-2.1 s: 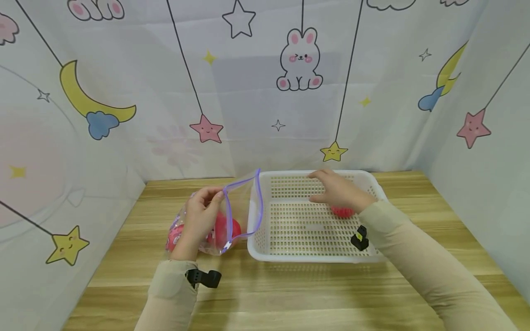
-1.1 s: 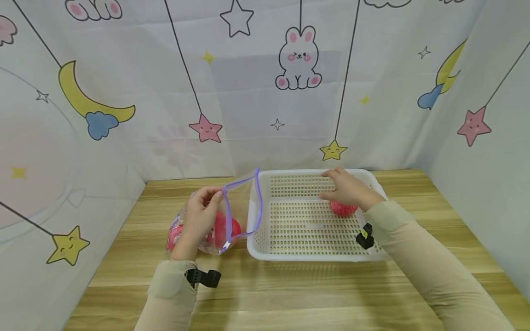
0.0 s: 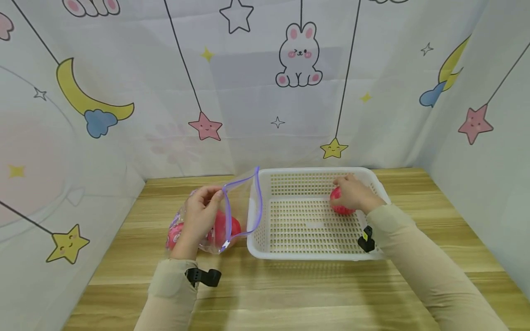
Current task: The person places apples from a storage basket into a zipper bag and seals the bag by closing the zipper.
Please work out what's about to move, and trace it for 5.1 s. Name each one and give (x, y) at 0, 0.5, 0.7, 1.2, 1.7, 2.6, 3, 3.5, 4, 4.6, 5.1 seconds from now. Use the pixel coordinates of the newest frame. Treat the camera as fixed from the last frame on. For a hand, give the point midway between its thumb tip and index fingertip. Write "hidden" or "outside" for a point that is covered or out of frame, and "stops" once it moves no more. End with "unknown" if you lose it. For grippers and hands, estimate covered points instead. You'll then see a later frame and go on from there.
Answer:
red apple: (340, 201) (340, 205) (341, 206) (341, 207) (340, 206) (337, 204) (336, 202) (333, 200) (326, 199) (317, 199) (313, 201)
right hand: (325, 191) (327, 198) (327, 200) (328, 203) (329, 201) (325, 198) (325, 198) (321, 196) (315, 195) (308, 196) (304, 198)

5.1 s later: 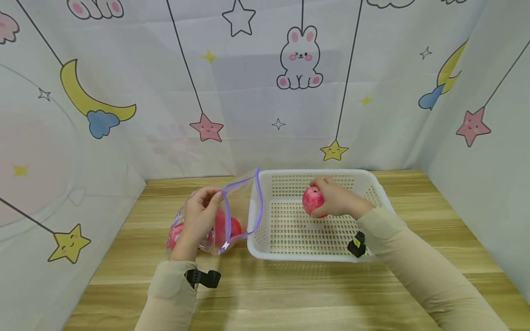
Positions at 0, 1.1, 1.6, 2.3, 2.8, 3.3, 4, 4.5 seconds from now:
red apple: (314, 201) (304, 204) (300, 205) (293, 206) (288, 207) (282, 208) (271, 211) (263, 210)
right hand: (304, 199) (295, 202) (291, 204) (284, 205) (279, 208) (274, 208) (263, 212) (255, 211)

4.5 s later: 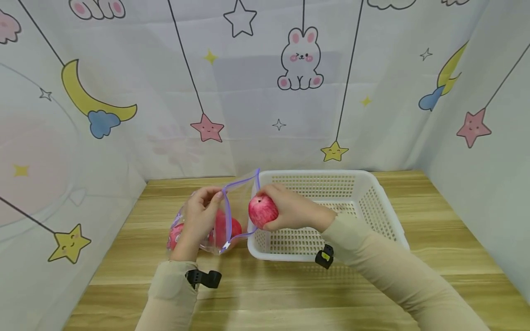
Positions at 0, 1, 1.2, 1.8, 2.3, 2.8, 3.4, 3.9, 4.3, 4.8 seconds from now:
red apple: (263, 211) (249, 206) (245, 206) (240, 205) (239, 206) (239, 206) (239, 206) (239, 206) (232, 204) (230, 200)
left hand: (219, 191) (218, 191) (218, 190) (219, 191) (220, 192) (222, 193) (228, 207) (224, 250) (222, 251) (219, 245)
right hand: (256, 212) (242, 205) (244, 203) (249, 201) (253, 191) (255, 183) (256, 181) (255, 178) (255, 178) (259, 176)

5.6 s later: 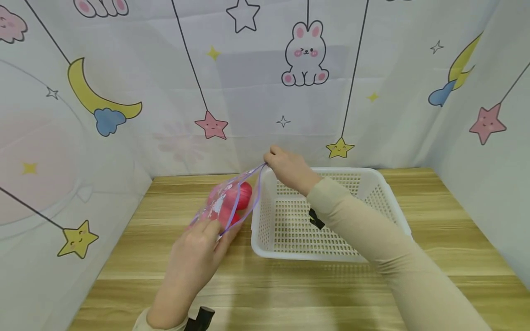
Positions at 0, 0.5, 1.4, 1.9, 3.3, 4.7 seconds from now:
red apple: (239, 195) (247, 194) (275, 193) (287, 192) (292, 190) hidden
clear bag with purple zipper: (229, 206) (240, 205) (261, 211) (268, 205) (269, 187) (270, 192)
white plastic basket: (327, 214) (327, 214) (362, 222) (380, 227) (387, 229) (387, 229)
left hand: (223, 234) (232, 232) (231, 216) (233, 196) (214, 153) (223, 155)
right hand: (265, 164) (274, 161) (303, 161) (319, 161) (310, 148) (245, 157)

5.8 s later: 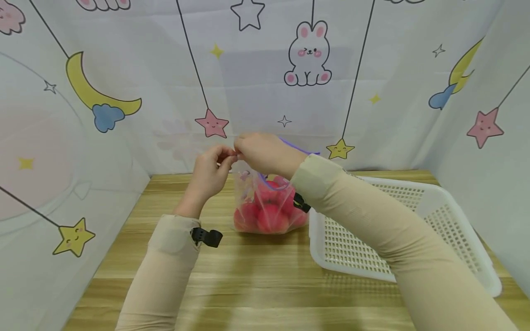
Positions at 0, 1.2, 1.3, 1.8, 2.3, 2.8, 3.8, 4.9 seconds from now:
right hand: (235, 157) (243, 162) (243, 163) (246, 163) (249, 163) (252, 164) (258, 164) (263, 164)

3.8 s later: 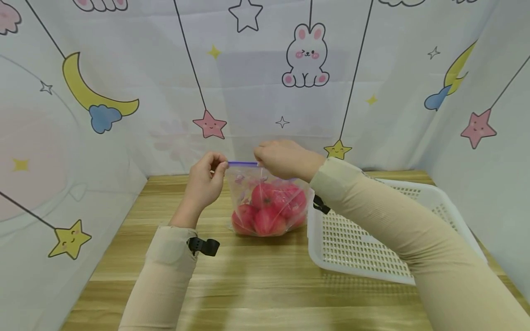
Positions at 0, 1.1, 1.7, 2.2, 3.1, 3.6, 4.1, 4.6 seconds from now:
right hand: (256, 165) (262, 165) (261, 168) (263, 168) (267, 168) (269, 168) stops

